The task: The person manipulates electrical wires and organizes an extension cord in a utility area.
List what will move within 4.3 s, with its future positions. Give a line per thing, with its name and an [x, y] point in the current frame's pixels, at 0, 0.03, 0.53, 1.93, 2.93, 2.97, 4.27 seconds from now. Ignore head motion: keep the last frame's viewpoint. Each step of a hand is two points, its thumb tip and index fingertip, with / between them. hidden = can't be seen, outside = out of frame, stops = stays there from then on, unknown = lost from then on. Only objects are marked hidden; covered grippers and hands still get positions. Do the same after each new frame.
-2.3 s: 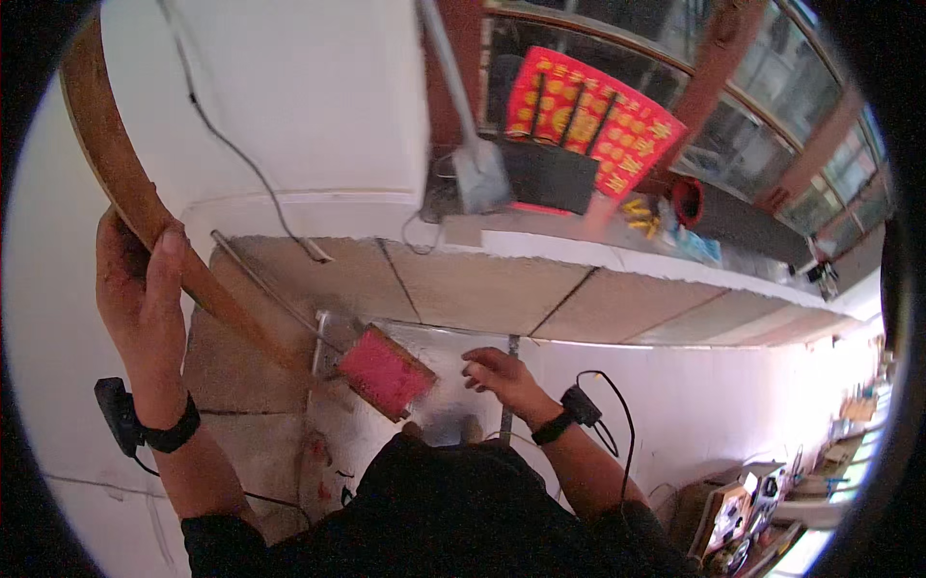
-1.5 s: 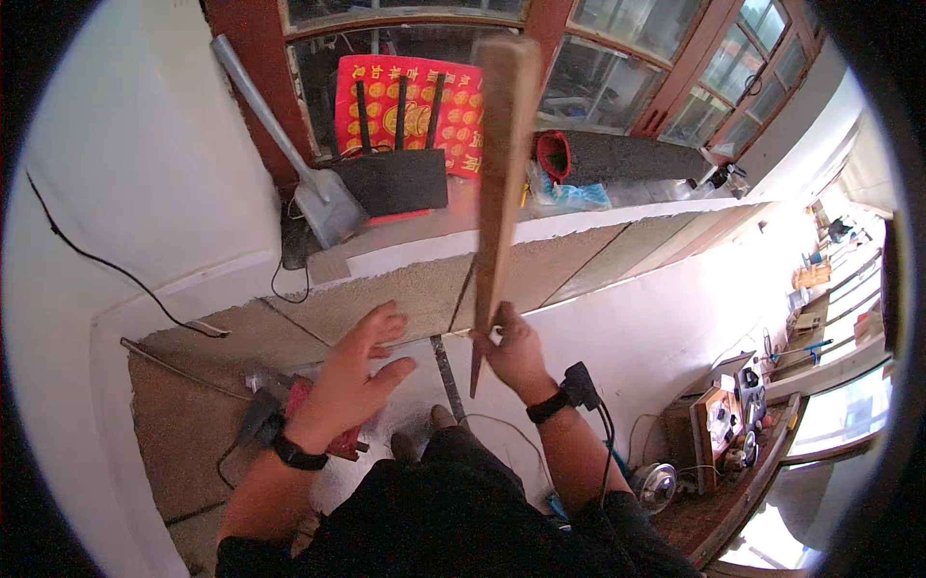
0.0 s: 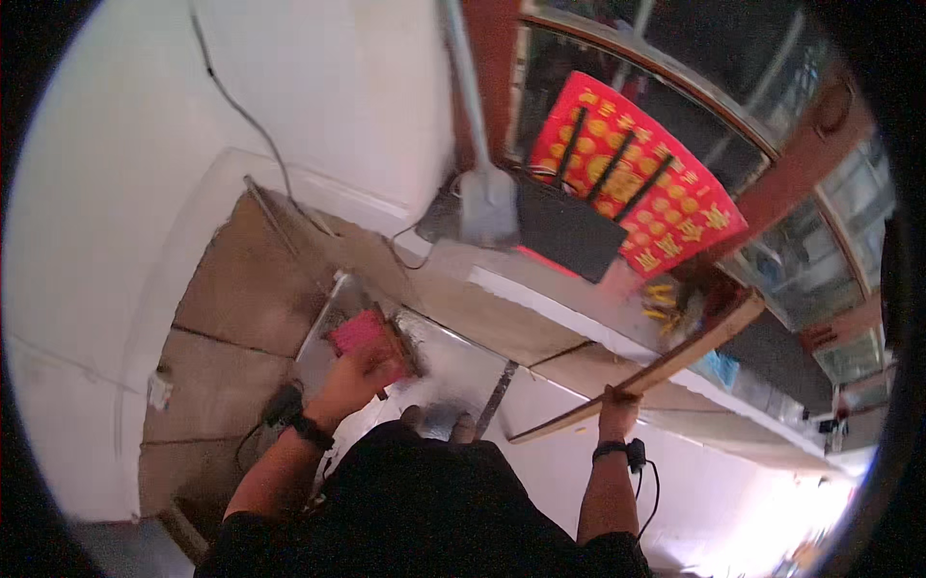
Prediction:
left hand: [388, 369]/[387, 356] [386, 368]/[385, 356] [341, 297]/[343, 296] [353, 198]/[351, 197] [345, 198]/[342, 196] [343, 197]/[340, 196] [324, 203]/[325, 207]
right hand: [603, 384]/[624, 385] [604, 384]/[625, 385] [595, 417]/[615, 420] [524, 430]/[546, 430] [532, 443]/[552, 440] [532, 443]/[552, 440] [551, 463]/[566, 459]

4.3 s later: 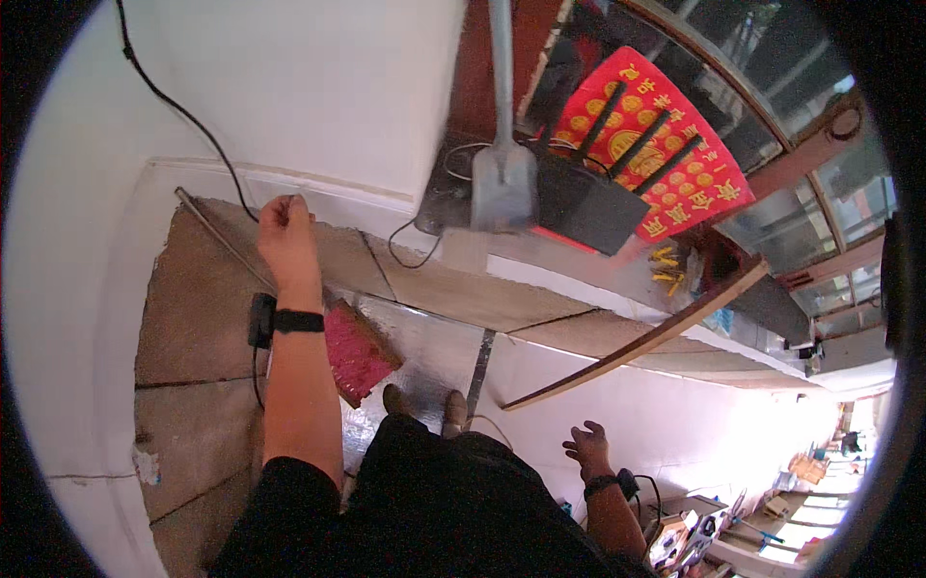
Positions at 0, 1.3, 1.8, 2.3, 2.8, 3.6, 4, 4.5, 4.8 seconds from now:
left hand: [297, 199]/[298, 203] [319, 196]/[329, 205] [331, 183]/[333, 196] [333, 194]/[342, 206] [287, 330]/[295, 335] [309, 418]/[316, 420] [319, 423]/[326, 424] [332, 418]/[334, 417] [327, 408]/[330, 409]
right hand: [573, 431]/[584, 424] [574, 430]/[584, 420] [569, 427]/[579, 419] [563, 416]/[573, 407] [515, 377]/[526, 364] [358, 149]/[341, 174] [349, 164]/[344, 178] stops

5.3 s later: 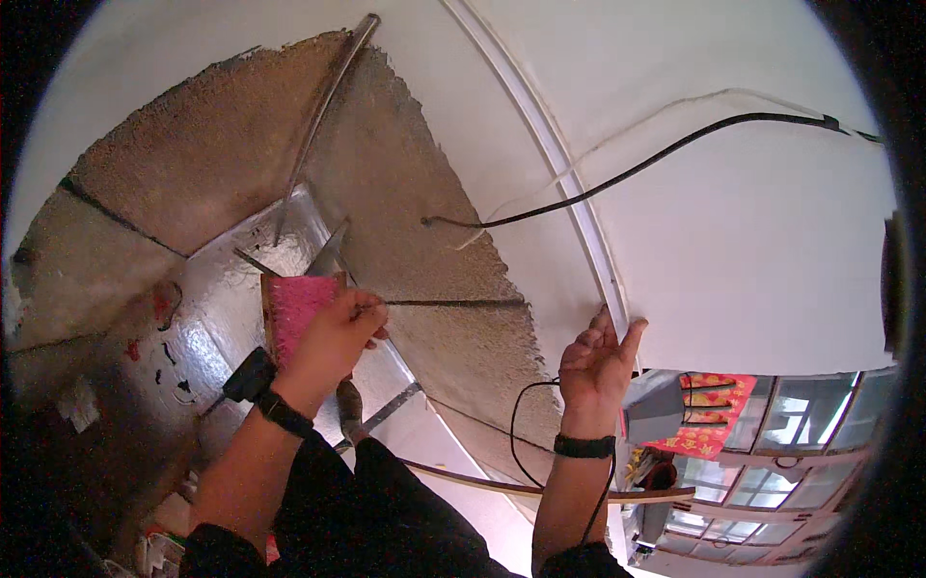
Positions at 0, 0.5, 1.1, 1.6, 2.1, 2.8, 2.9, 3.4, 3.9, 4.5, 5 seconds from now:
left hand: [381, 310]/[381, 311] [338, 412]/[334, 411] [317, 553]/[319, 552] [308, 577]/[316, 575] outside [422, 571]/[424, 562] [428, 569]/[429, 560] outside/[437, 573] outside outside outside
right hand: [647, 323]/[609, 307] [592, 336]/[548, 328] [393, 407]/[371, 404] [265, 514]/[264, 502] [217, 571]/[219, 554] [282, 564]/[285, 552] [290, 544]/[288, 531] [283, 535]/[281, 521] [311, 553]/[306, 538] outside outside

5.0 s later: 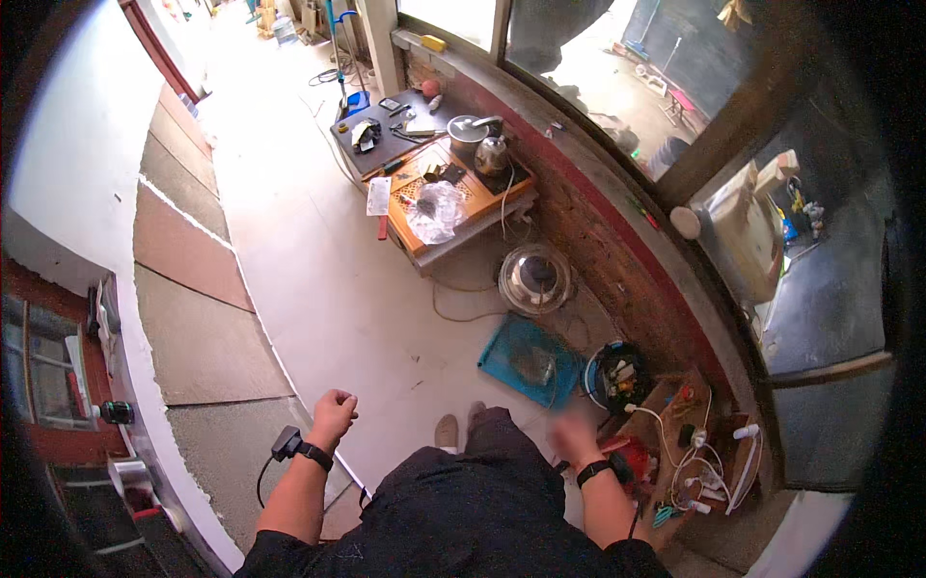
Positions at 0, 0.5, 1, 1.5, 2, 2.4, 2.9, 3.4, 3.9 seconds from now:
green and yellow screwdriver: [402, 159] [402, 159] [402, 159] [404, 156] [404, 159] [387, 164] [433, 281] [452, 387] [470, 405]
left hand: [354, 399]/[351, 401] [330, 315]/[326, 319] [371, 202]/[373, 191] [394, 181]/[395, 175] [390, 173]/[393, 172] [372, 178]/[374, 179] [401, 277]/[417, 275] [423, 355]/[450, 359] [446, 361]/[472, 372]
right hand: [559, 418]/[558, 421] [534, 328]/[534, 336] [495, 335]/[494, 344] [446, 361]/[445, 371] [414, 363]/[411, 376] [418, 348]/[416, 356] [424, 360]/[426, 365] [446, 386]/[444, 378] [465, 393]/[467, 388]

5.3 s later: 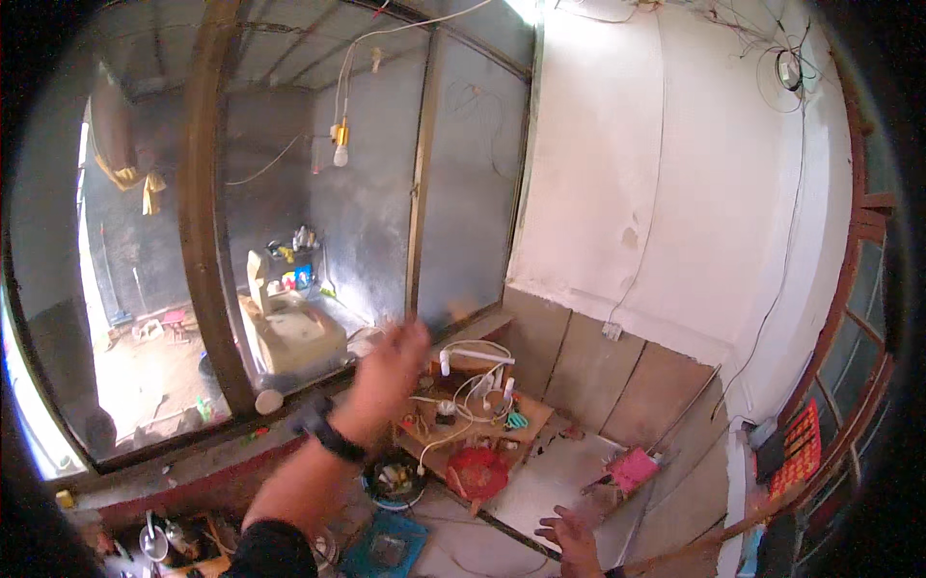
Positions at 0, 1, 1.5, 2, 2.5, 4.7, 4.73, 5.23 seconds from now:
green and yellow screwdriver: [456, 311] [453, 37] [423, 26] [441, 39] [423, 35] outside outside [358, 93]
white cord with yellow plug: [420, 25] [420, 25] [451, 25] [463, 42] [441, 15] outside outside [421, 31]
left hand: [428, 341]/[425, 332] [441, 42]/[431, 32] [411, 40]/[400, 30] [425, 38]/[425, 27] [405, 46]/[404, 34] outside/[384, 4] [375, 12]/[389, 22] [353, 108]/[362, 120]
right hand: [557, 526]/[559, 511] [585, 481]/[585, 477] [590, 481]/[588, 478] [592, 480]/[593, 478] [589, 479]/[587, 476] [570, 474]/[570, 470] [569, 474]/[569, 469] [587, 478]/[596, 468]

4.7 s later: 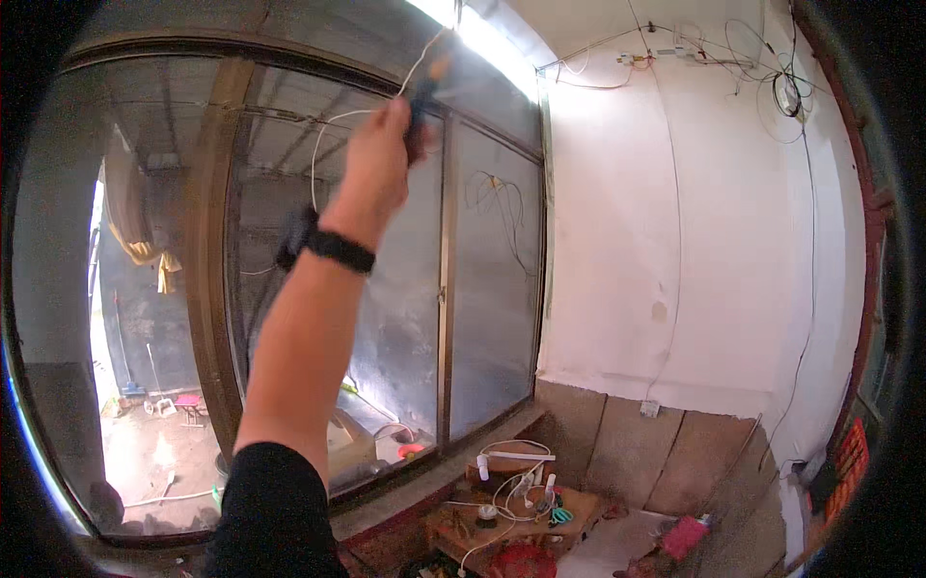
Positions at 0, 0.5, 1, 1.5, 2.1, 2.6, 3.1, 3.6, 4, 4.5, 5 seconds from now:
green and yellow screwdriver: [437, 69] [385, 197] [410, 140] [347, 76] [363, 29] [548, 33] [533, 108] [513, 188] [460, 239] [398, 302] [360, 308]
white cord with yellow plug: [405, 84] [439, 122] [361, 75] [308, 56] [332, 11] [477, 54] [480, 109] [475, 150] [462, 162] [456, 124] [424, 185]
left hand: [403, 101]/[419, 113] [380, 215]/[391, 227] [408, 155]/[418, 167] [368, 101]/[383, 100] [387, 71]/[384, 61] [535, 93]/[521, 65] [508, 158]/[490, 127] [486, 224]/[478, 203] [436, 271]/[433, 252] [382, 332]/[378, 317] [356, 336]/[353, 329]
right hand: [631, 568]/[629, 563] [653, 571]/[659, 559] unknown

